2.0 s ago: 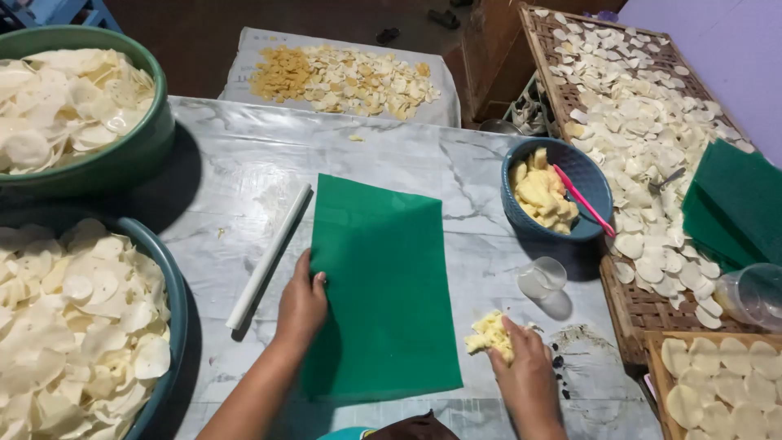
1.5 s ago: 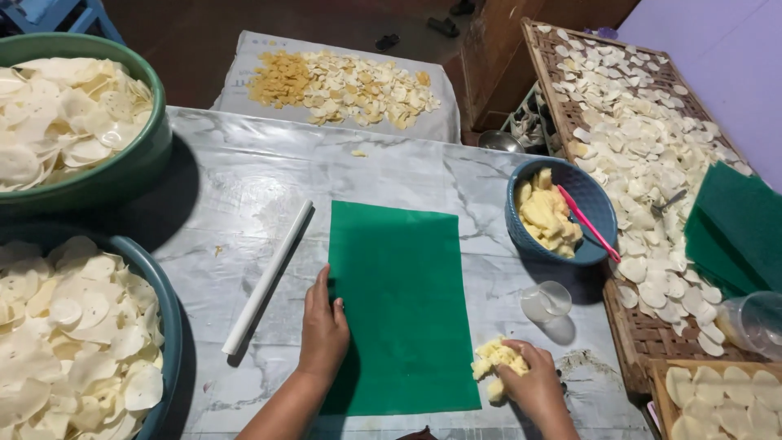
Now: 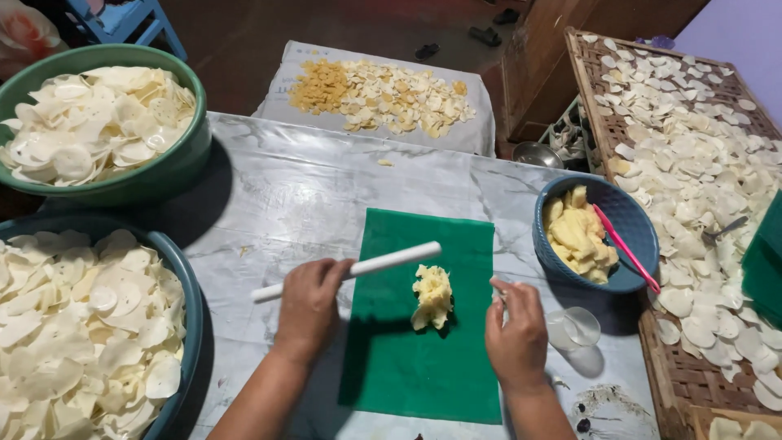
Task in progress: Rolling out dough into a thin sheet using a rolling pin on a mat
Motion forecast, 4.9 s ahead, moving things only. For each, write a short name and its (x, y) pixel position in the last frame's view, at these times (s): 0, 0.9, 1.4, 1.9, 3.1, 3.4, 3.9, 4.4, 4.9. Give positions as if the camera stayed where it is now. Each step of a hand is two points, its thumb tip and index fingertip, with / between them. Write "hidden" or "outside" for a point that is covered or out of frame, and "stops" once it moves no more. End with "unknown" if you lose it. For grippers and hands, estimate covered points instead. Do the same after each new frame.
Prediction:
white rolling pin: (348, 271) (433, 292) (430, 289) (430, 272) (429, 281) (435, 267) (430, 264) (432, 276) (431, 280)
left hand: (333, 285)/(352, 261) (409, 276)/(407, 249) (403, 273)/(399, 242) (417, 269)/(409, 238) (405, 264)/(398, 236) (406, 246)/(403, 214) (408, 244)/(399, 218) (401, 263)/(394, 237) (401, 272)/(397, 243)
right hand: (501, 299)/(492, 284) (459, 290)/(474, 268) (455, 290)/(477, 260) (459, 268)/(477, 286) (456, 277)/(473, 260) (465, 259)/(478, 273) (449, 263)/(466, 235) (448, 286)/(465, 252) (448, 288)/(471, 256)

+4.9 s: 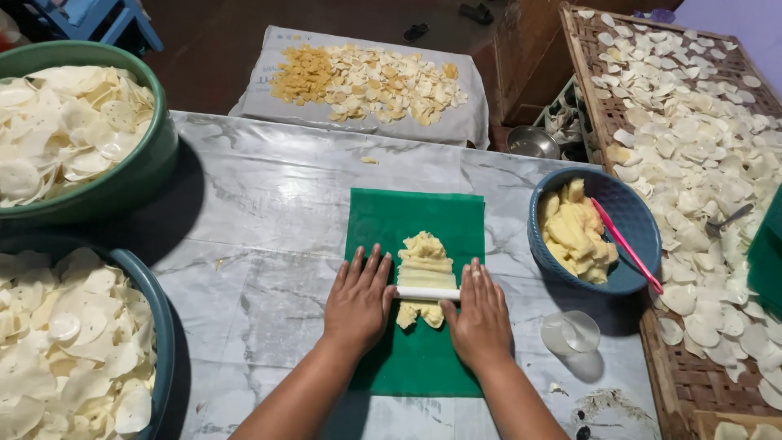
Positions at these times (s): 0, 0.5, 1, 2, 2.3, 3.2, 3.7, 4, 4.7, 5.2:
white rolling pin: (425, 293) (421, 302) (408, 325) (428, 248) (421, 286) (432, 283) (430, 284) (431, 312) (426, 300) (430, 283)
left hand: (393, 287)/(388, 255) (402, 332)/(394, 277) (389, 329)/(357, 295) (378, 280)/(382, 269) (360, 268)/(351, 230) (401, 249)/(389, 221) (403, 256)/(396, 223) (394, 310)/(391, 274) (393, 296)/(385, 265) (383, 275)/(388, 270)
right hand: (444, 302)/(468, 267) (468, 316)/(460, 297) (448, 336)/(442, 313) (460, 284)/(461, 267) (461, 305)/(461, 282) (455, 255)/(476, 232) (456, 265)/(477, 242) (461, 333)/(481, 297) (455, 311)/(470, 277) (476, 297)/(465, 274)

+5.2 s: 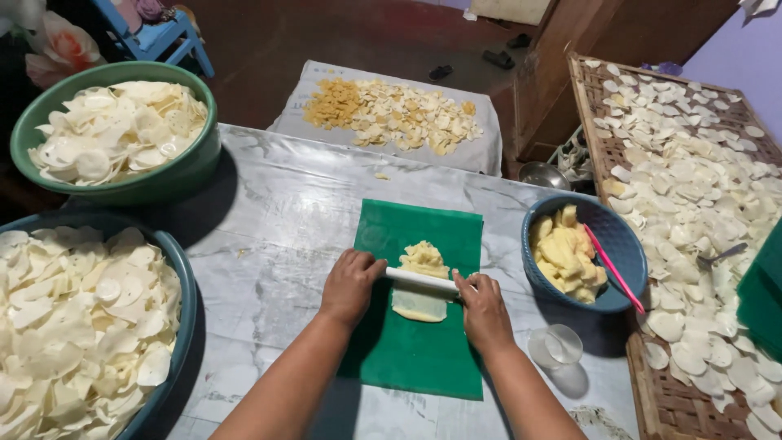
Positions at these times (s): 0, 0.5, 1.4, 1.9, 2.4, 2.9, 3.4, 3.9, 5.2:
white rolling pin: (420, 281) (418, 273) (415, 301) (418, 295) (412, 303) (419, 267) (416, 289) (415, 284) (412, 323)
left hand: (378, 270)/(383, 265) (391, 245)/(388, 221) (384, 278)/(382, 245) (387, 276)/(382, 247) (384, 308)/(388, 283) (388, 227)/(381, 221) (386, 278)/(382, 248) (390, 266)/(383, 241) (379, 315)/(376, 282)
right hand: (463, 297)/(454, 275) (439, 259)/(459, 237) (439, 304)/(455, 274) (438, 299)/(458, 269) (439, 320)/(440, 292) (452, 248)/(456, 233) (440, 300)/(457, 269) (441, 281)/(457, 257) (438, 333)/(445, 301)

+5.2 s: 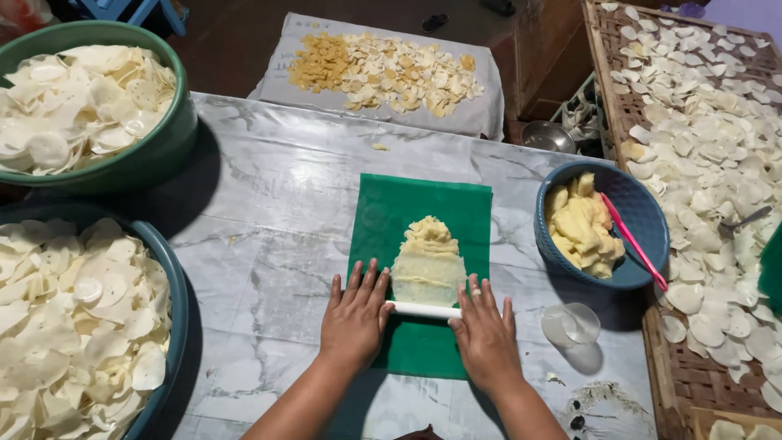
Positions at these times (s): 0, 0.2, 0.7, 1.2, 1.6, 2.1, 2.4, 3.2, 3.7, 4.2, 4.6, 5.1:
white rolling pin: (425, 310) (424, 300) (423, 267) (421, 265) (432, 263) (436, 245) stops
left hand: (391, 304)/(386, 270) (392, 277)/(388, 245) (400, 212)/(383, 188) (389, 235)/(382, 210) (413, 223)/(395, 191) (396, 252)/(397, 238) (395, 250)/(397, 236) (398, 250)/(397, 237) stops
right hand: (453, 320)/(459, 286) (450, 290)/(457, 257) (448, 244)/(463, 223) (456, 260)/(455, 250) (425, 261)/(430, 249) (431, 269)/(430, 264) (418, 272)/(419, 267) (419, 276)/(427, 273) (462, 288)/(454, 273) (621, 279)/(623, 275) (634, 303)/(632, 287) (553, 284)/(554, 288)

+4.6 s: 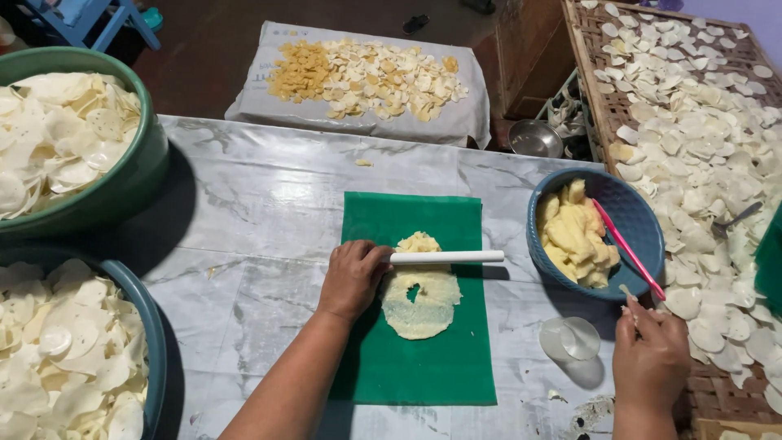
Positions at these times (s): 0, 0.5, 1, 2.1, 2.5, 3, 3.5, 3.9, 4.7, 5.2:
white rolling pin: (428, 258) (430, 259) (420, 261) (419, 274) (418, 259) (420, 292) (415, 325) (418, 279) (420, 244) (420, 261)
left hand: (390, 264)/(390, 252) (387, 263)/(388, 253) (388, 252)/(384, 221) (391, 251)/(375, 224) (385, 218)/(369, 191) (379, 259)/(363, 229) (379, 326)/(372, 290) (391, 227)/(374, 200) (392, 197)/(375, 175) (390, 270)/(391, 262)
right hand: (634, 315)/(632, 298) (550, 303)/(551, 307) (447, 242)/(466, 217) (445, 259)/(466, 231) (440, 227)/(466, 202) (458, 272)/(474, 244) (442, 337)/(461, 297) (439, 241)/(458, 211) (434, 209)/(456, 184) (430, 232)/(433, 233)

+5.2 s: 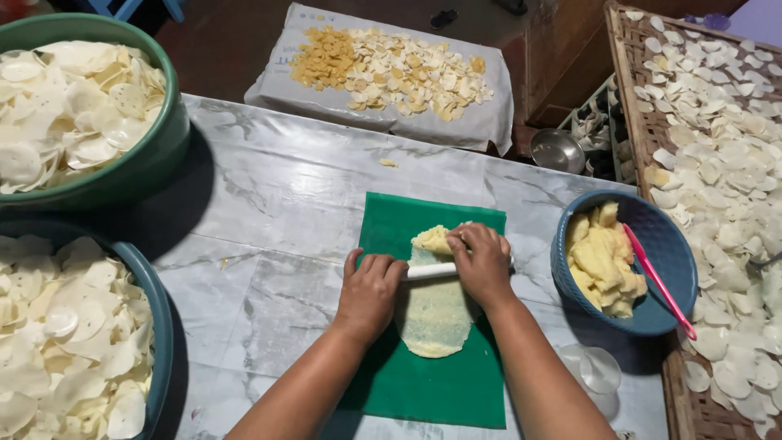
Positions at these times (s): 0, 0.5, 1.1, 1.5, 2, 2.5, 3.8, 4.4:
white rolling pin: (434, 270) (436, 256) (438, 266) (433, 253) (434, 246) (436, 266) (427, 293) (432, 256)
left hand: (402, 276)/(405, 268) (408, 256)/(410, 240) (406, 268)/(411, 237) (412, 225)/(401, 198) (409, 213)/(400, 188) (395, 269)/(408, 252) (387, 291)/(395, 269) (413, 244)/(410, 217)
right hand: (447, 240)/(449, 241) (460, 263)/(471, 262) (462, 276)/(476, 245) (452, 234)/(474, 209) (456, 222)/(476, 199) (463, 283)/(468, 253) (462, 314)/(458, 285) (454, 254)/(470, 224)

